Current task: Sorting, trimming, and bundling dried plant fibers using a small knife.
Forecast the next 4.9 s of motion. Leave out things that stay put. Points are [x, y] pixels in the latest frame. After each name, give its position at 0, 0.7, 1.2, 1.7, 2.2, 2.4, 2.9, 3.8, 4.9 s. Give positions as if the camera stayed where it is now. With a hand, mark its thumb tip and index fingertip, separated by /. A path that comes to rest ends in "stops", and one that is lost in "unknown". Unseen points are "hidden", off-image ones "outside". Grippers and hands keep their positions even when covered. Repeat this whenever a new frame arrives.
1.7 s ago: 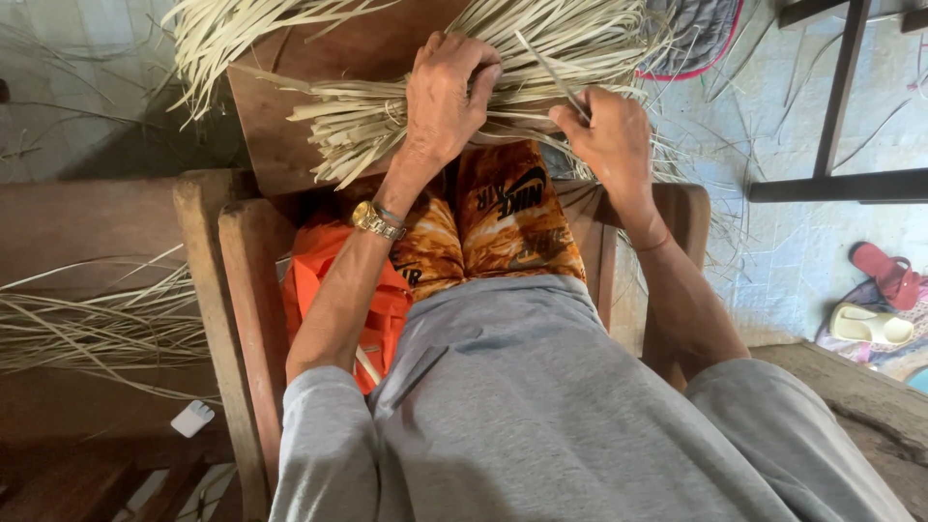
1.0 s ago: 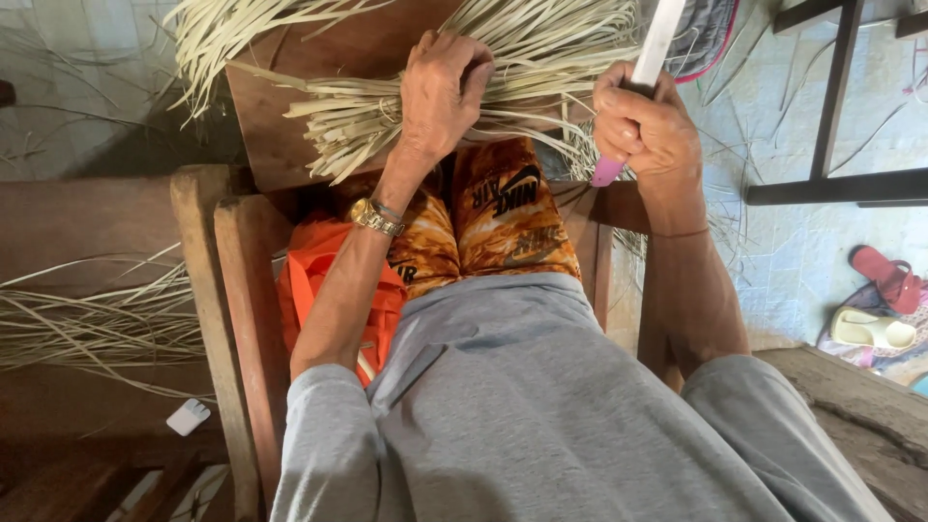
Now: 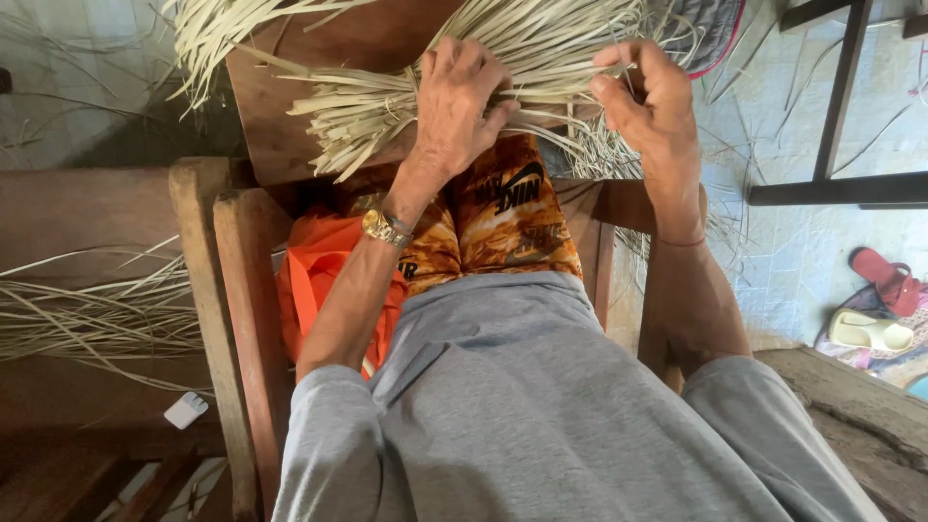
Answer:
small knife with purple handle: [635, 83] [592, 76] [592, 73] [586, 78] [578, 85] [574, 96] [554, 105] [570, 85] [568, 104]
tied bundle of dried fibers: [508, 75] [508, 75] [508, 75] [508, 75] [508, 75] [508, 75] [483, 67] [469, 63] [485, 43]
left hand: [517, 104]/[500, 83] [372, 21]/outside outside [362, 2]/outside [365, 9]/outside [361, 2]/outside [454, 119]/[414, 74] [384, 96]/[409, 69] outside/[521, 9]
right hand: [599, 77]/[596, 66] [577, 94]/[582, 61] [577, 93]/[578, 66] [571, 100]/[568, 78] [564, 104]/[558, 86] [558, 113]/[566, 94] [547, 123]/[554, 96] [563, 98]/[574, 81] [574, 115]/[594, 128]

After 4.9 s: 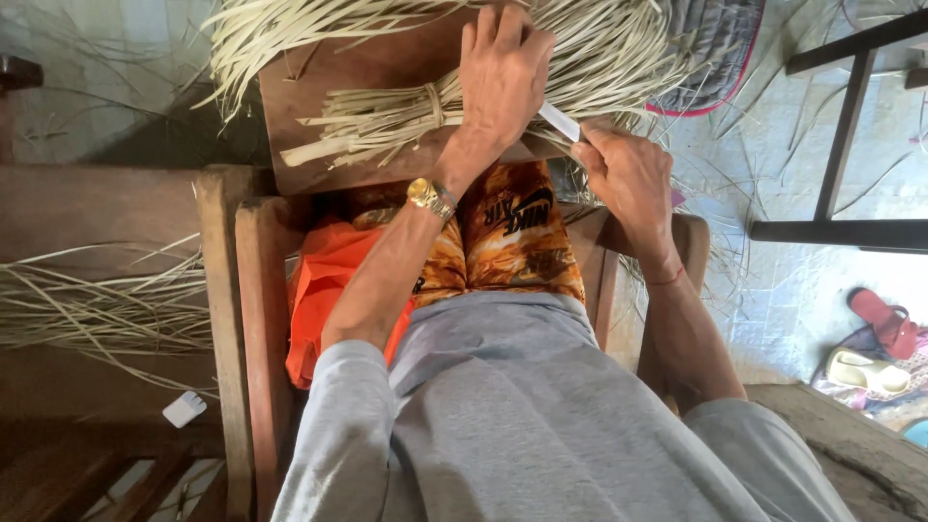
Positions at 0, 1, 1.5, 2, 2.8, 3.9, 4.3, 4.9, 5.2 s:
small knife with purple handle: [580, 135] [580, 131] [623, 114] [634, 68] [695, 61] [783, 68] [726, 65] [708, 55] [759, 53]
long dried fiber strip: hidden hidden [582, 17] [599, 48] [621, 40] [679, 31] [647, 57] [606, 48] [633, 51]
left hand: [543, 37]/[541, 45] [570, 13]/outside [567, 11]/[576, 7] [574, 66]/[581, 72] [528, 56]/[517, 49] [508, 45]/[509, 43] [506, 28]/[514, 26] [501, 20]/outside [516, 53]/[517, 62]
right hand: [584, 146]/[603, 159] [581, 139]/[582, 128] [610, 130]/[607, 132] [614, 46]/[603, 61] [701, 4]/[678, 27] [808, 13]/[790, 40] [752, 12]/[720, 37] [705, 27]/[679, 31] [730, 36]/[723, 33]

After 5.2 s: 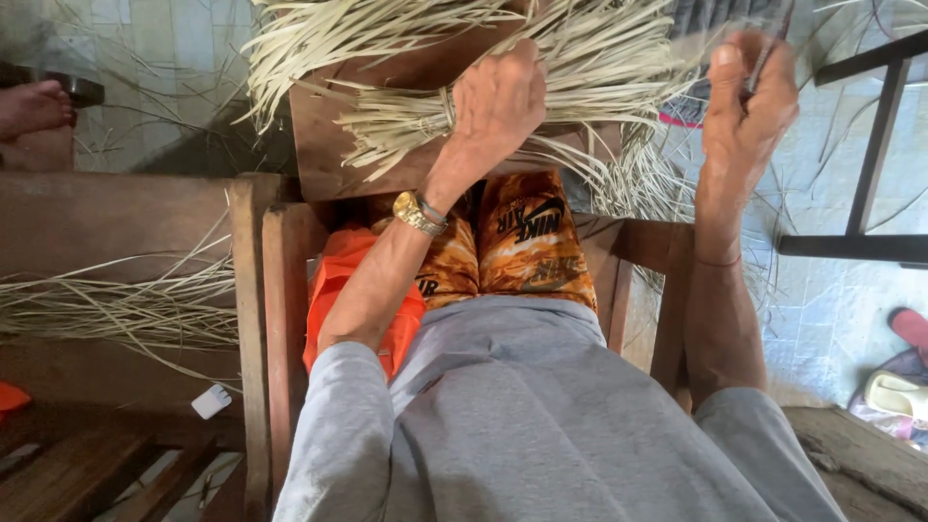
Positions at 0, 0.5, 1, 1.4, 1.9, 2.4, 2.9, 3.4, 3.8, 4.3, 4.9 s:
small knife with purple handle: [760, 65] [636, 130] [661, 166] [680, 123] [743, 16] [606, 72] [572, 75] [569, 79] [601, 81] [636, 74] [633, 67]
long dried fiber strip: [638, 65] [596, 130] [635, 152] [616, 161] [592, 44] [445, 147] [278, 219] [253, 193] [257, 196] [265, 204] [273, 191]
left hand: [527, 69]/[528, 77] [569, 147]/[574, 155] [537, 239]/[542, 249] [491, 218]/[503, 239] [478, 105]/[482, 109] [320, 213]/[340, 223] [22, 352]/[46, 385] outside [3, 307]/[10, 307] outside [175, 182]/[165, 161]
right hand: [729, 50]/[725, 47] [607, 125]/[596, 144] [649, 128]/[635, 132] [671, 76]/[663, 87] outside [577, 53]/[567, 49] [539, 64]/[539, 64] [545, 53]/[524, 67] [589, 37]/[592, 61] [630, 21]/[621, 47] [628, 28]/[620, 42]

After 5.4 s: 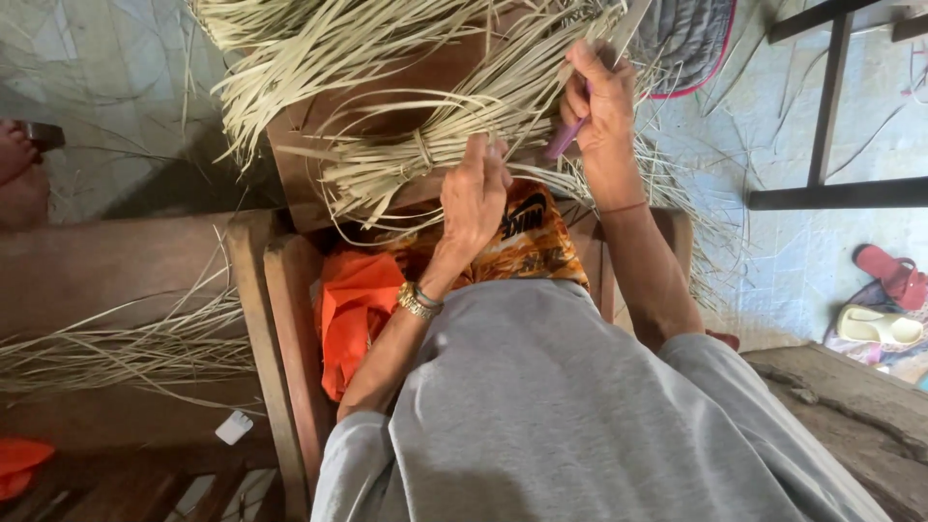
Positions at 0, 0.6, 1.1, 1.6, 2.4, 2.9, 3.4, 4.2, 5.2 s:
small knife with purple handle: [600, 73] [608, 72] [667, 109] [707, 147] [875, 153] [818, 111] [761, 68] [495, 79] [484, 99]
long dried fiber strip: [392, 104] [159, 196] [406, 257] [635, 208] [623, 169] [614, 51] [445, 25] [381, 80] hidden
left hand: [489, 153]/[494, 152] [77, 420]/[147, 392] [283, 336]/[204, 313] [589, 209]/[609, 221] [532, 197]/[574, 185] [307, 154]/[320, 142] [216, 200]/[227, 182] [318, 103]/[292, 66] [335, 119]/[239, 50]
right hand: [583, 50]/[573, 57] [593, 40]/[588, 53] [634, 108]/[604, 112] [684, 146]/[628, 144] [888, 96]/[892, 137] unknown

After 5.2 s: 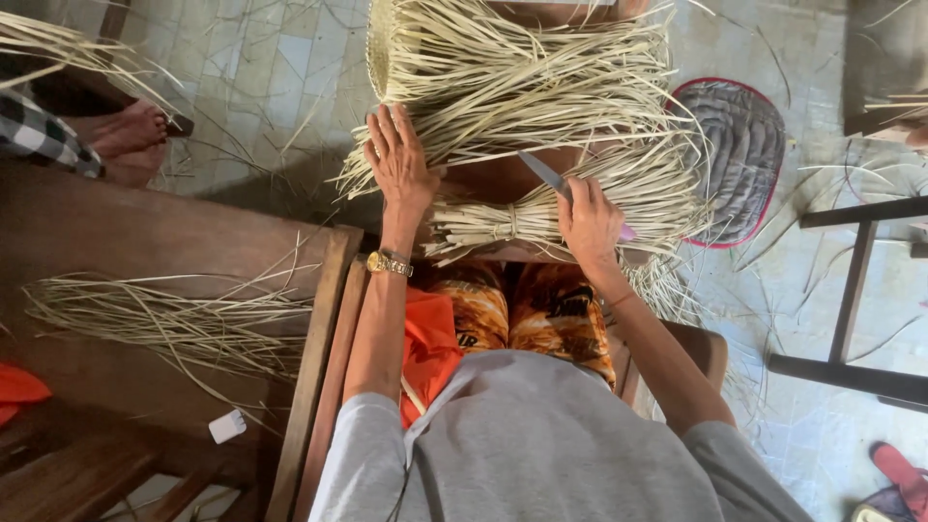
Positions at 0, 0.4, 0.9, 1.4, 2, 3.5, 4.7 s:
small knife with purple handle: [568, 191] [569, 190] [569, 191] [567, 192] [566, 190] [567, 195] [572, 162]
loose bunch of dried fibers: [522, 113] [522, 113] [522, 113] [513, 114] [511, 119] [510, 126] [501, 121]
left hand: [439, 174]/[394, 105] [435, 164]/[378, 98] [433, 163]/[375, 99] [433, 166]/[395, 99] [433, 164]/[403, 111] [423, 142]/[428, 148] [428, 171]/[438, 171]
right hand: [558, 186]/[569, 185] [561, 184]/[569, 186] [561, 186]/[567, 185] [559, 184]/[567, 185] [563, 185]/[567, 186] [563, 189]/[568, 190] [572, 163]/[560, 178]

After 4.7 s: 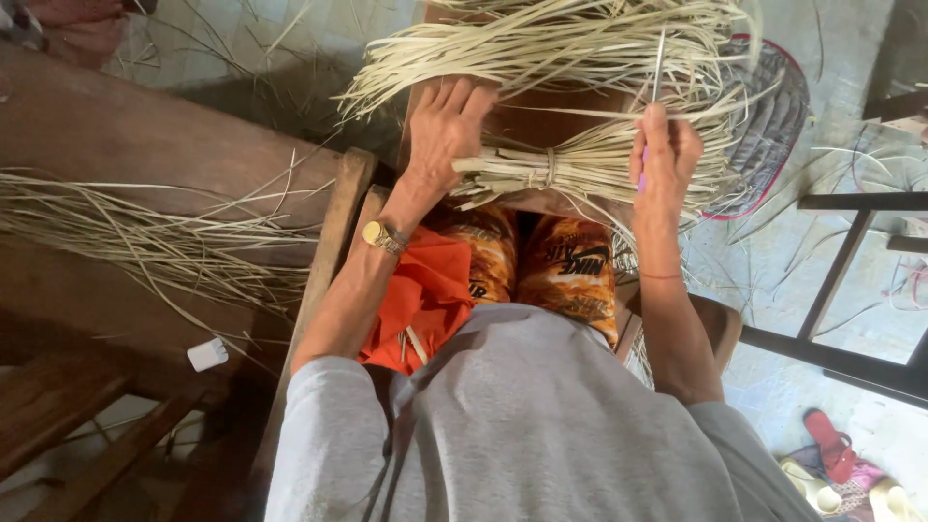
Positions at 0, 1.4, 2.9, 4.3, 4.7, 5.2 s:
small knife with purple handle: [652, 109] [503, 22] [613, 171] [780, 225] [722, 223] [704, 229]
long dried fiber strip: [580, 112] [508, 93] [705, 151] [690, 201] [753, 174] [724, 178]
left hand: [476, 97]/[488, 99] [485, 118]/[491, 114] [585, 188]/[591, 192] [546, 163]/[543, 175] [738, 226]/[724, 199] [727, 212]/[688, 220]
right hand: [655, 111]/[630, 127] [491, 30]/[488, 36] [609, 174]/[611, 191] [785, 222]/[761, 247] [744, 203]/[722, 215] [717, 206]/[702, 227]

